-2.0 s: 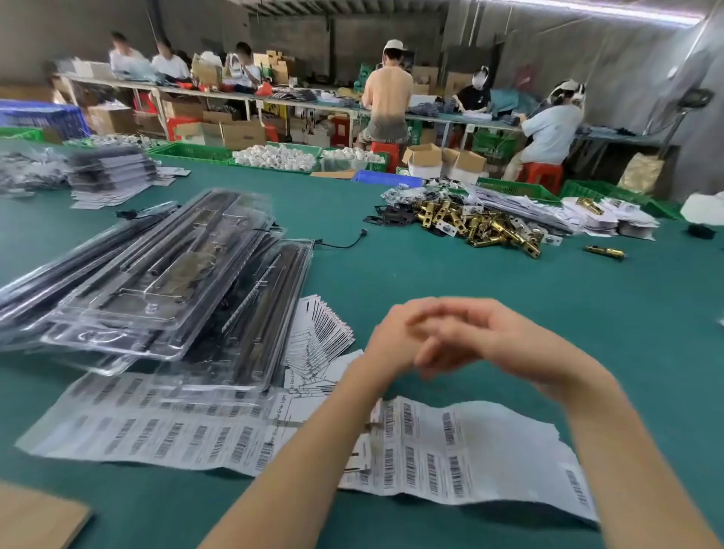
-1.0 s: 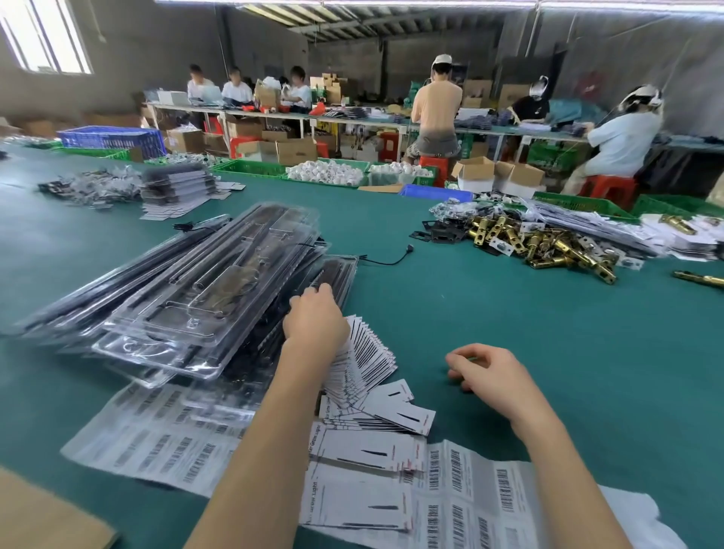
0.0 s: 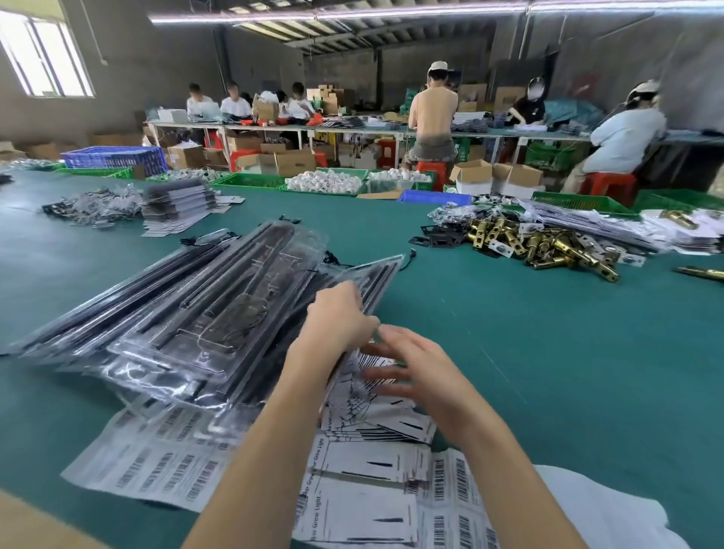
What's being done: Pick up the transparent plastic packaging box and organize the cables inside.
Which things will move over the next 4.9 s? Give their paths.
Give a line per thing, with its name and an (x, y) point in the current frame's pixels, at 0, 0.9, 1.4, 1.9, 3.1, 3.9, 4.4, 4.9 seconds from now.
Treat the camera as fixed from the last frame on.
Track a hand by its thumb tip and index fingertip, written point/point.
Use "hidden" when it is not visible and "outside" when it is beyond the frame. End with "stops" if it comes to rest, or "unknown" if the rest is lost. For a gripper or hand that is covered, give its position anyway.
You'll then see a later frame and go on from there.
clear plastic package of black rods: (322, 334) (525, 338) (535, 355) (602, 365) (500, 266) (605, 367) stops
bundled black USB cable: hidden (385, 286) (385, 286) (385, 286) (430, 294) (438, 305) (422, 285) (421, 298)
clear plastic package of black rods: hidden (299, 384) (299, 384) (300, 387) (328, 372) stops
left hand: (365, 317)/(356, 312) (465, 313)/(464, 328) (485, 339)/(486, 342) (373, 335)/(390, 313) (456, 291)/(415, 305) (412, 309)/(419, 308) (414, 307)/(417, 301) (409, 295)/(413, 295)
right hand: (379, 329)/(366, 332) (566, 360)/(551, 318) (505, 365)/(489, 316) (571, 358)/(547, 321) (497, 273)/(474, 231) (461, 308)/(461, 287) (437, 284)/(434, 287) (428, 307)/(425, 304)

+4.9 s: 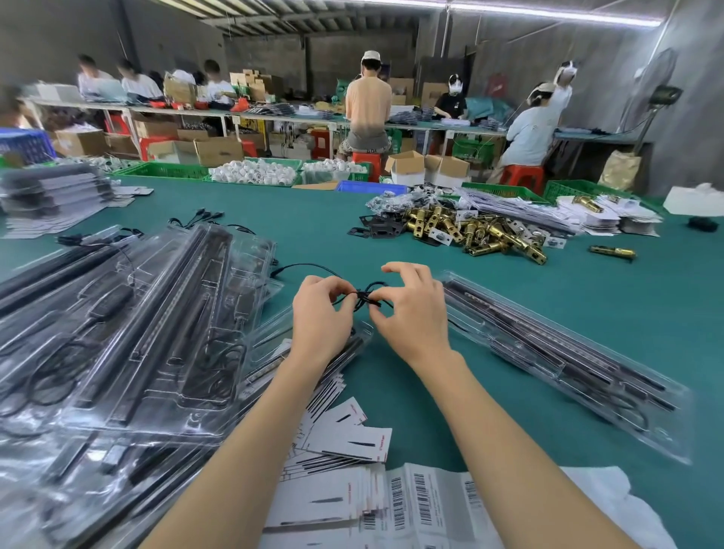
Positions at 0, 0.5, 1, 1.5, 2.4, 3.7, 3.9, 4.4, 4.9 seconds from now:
bundled black USB cable: (364, 295) (371, 300) (377, 284) (371, 285) (386, 339) (399, 337) (414, 334) (421, 344) (424, 337)
bundled black USB cable: (373, 299) (384, 298) (387, 290) (402, 303) (428, 297) (383, 351) (435, 368) (432, 387) (453, 389)
left hand: (351, 293)/(356, 292) (362, 298)/(363, 293) (372, 293)/(370, 293) (351, 285)/(350, 290) (396, 367)/(392, 345) (329, 307)/(337, 304) (318, 302)/(326, 298) (421, 333)/(421, 320) (428, 353)/(432, 339)
right hand: (372, 304)/(369, 301) (388, 287)/(388, 292) (384, 290)/(384, 282) (414, 279)/(411, 285) (427, 271)/(420, 275) (389, 352)/(376, 347) (436, 359)/(417, 356) (441, 380)/(424, 373) (438, 360)/(448, 373)

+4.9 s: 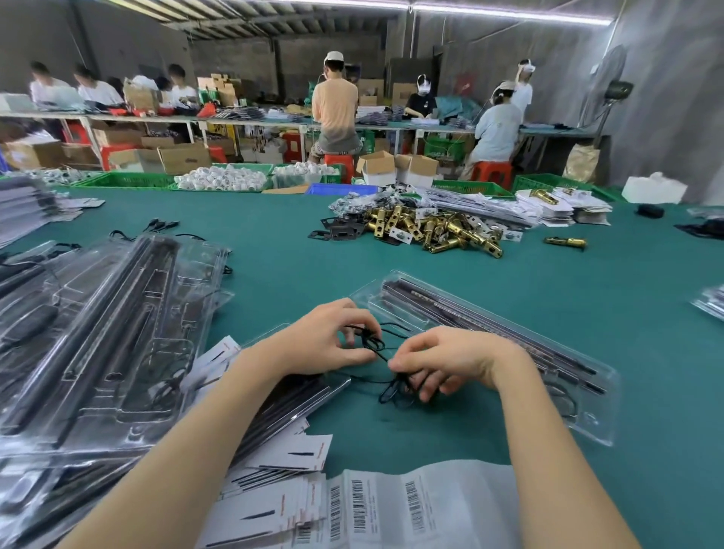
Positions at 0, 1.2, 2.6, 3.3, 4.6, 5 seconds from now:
clear plastic package of black rods: (498, 345) (493, 310) (470, 337) stops
bundled black USB cable: (369, 338) (327, 319) (367, 323) (373, 322) (344, 322) (328, 298)
bundled black USB cable: (400, 388) (330, 345) (419, 311) (414, 296) (365, 290) (376, 304)
left hand: (376, 354)/(380, 339) (342, 332)/(349, 327) (359, 317)/(369, 318) (379, 335)/(374, 323) (355, 292)/(352, 304) (329, 297)/(322, 290)
right hand: (384, 361)/(396, 373) (452, 291)/(443, 275) (411, 314)/(402, 301) (388, 294)/(392, 287) (332, 329)/(354, 357) (317, 326)/(327, 302)

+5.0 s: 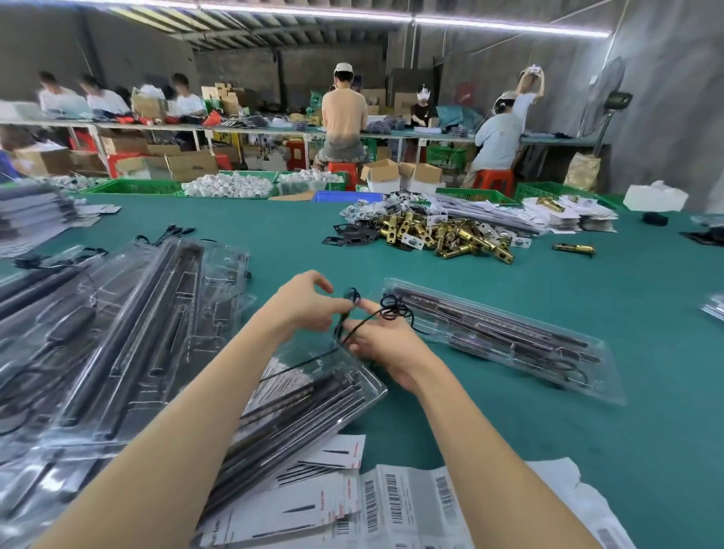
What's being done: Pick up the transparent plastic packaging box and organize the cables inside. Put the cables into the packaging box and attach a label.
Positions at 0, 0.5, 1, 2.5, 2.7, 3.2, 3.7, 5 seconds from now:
clear plastic package of black rods: (498, 337) (498, 337) (498, 337) (494, 351) (515, 368) stops
bundled black USB cable: (350, 301) (332, 298) (331, 302) (379, 347) (410, 324) (422, 329) (455, 285) (442, 355)
bundled black USB cable: (394, 308) (415, 336) (375, 375) hidden hidden hidden hidden hidden
clear plastic package of black rods: (266, 436) (266, 436) (256, 421) (172, 483) stops
left hand: (351, 300)/(343, 293) (345, 293)/(327, 303) (327, 331)/(309, 341) (384, 363)/(387, 325) (404, 326)/(390, 319) (414, 324)/(409, 295) (430, 325)/(440, 327) (426, 337)/(435, 337)
right hand: (342, 328)/(349, 305) (437, 305)/(425, 307) (484, 355)/(490, 358) (510, 383)/(491, 367) (420, 341)/(411, 342) (422, 332)/(419, 333) (460, 293)/(462, 278) (427, 340)/(433, 338)

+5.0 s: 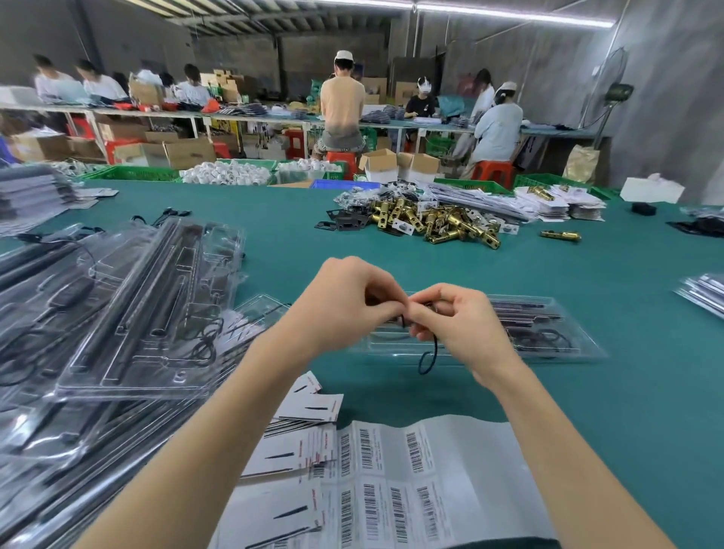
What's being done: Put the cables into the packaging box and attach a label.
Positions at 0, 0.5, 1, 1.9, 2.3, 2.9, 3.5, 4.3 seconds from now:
bundled black USB cable: (416, 323) (403, 286) (413, 303) (395, 310) (421, 302) (419, 343) (417, 348) (391, 329)
left hand: (401, 306)/(409, 306) (400, 296)/(405, 296) (405, 312)/(397, 302) (400, 294)/(376, 293) (420, 277)/(423, 300) (419, 349)/(408, 332) (408, 341)/(408, 324) (383, 333)/(370, 323)
right hand: (404, 310)/(409, 308) (418, 291)/(412, 285) (414, 303)/(416, 296) (391, 307)/(387, 295) (405, 285)/(405, 280) (407, 345)/(403, 334) (411, 342)/(404, 341) (393, 330)/(389, 328)

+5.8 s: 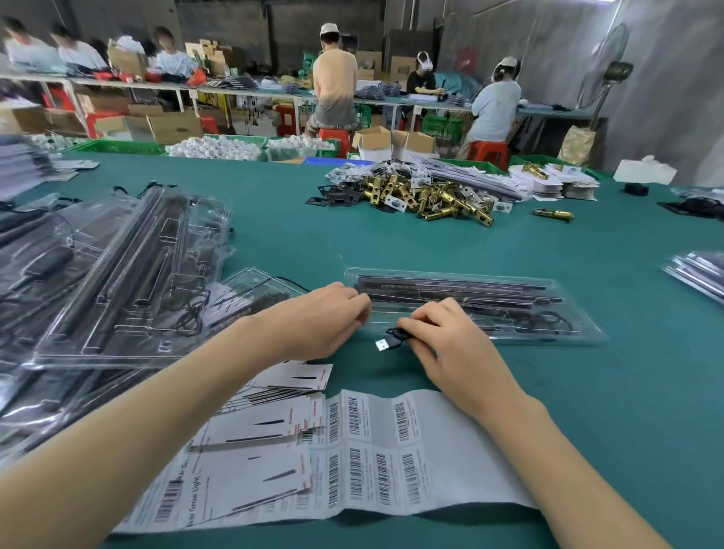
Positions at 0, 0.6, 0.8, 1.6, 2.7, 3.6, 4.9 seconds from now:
bundled black USB cable: (398, 336) (385, 349) (384, 348) (382, 348) (381, 345) (382, 329) (399, 324)
left hand: (360, 316)/(360, 319) (365, 314)/(362, 316) (365, 317)/(366, 316) (357, 328)/(354, 327) (346, 324)/(349, 319) (392, 336)/(396, 309) (392, 313)/(396, 313)
right hand: (413, 335)/(403, 327) (396, 339)/(380, 329) (394, 333)/(378, 326) (393, 338)/(379, 333) (394, 335)/(382, 332) (400, 326)/(391, 324) (421, 341)/(412, 301)

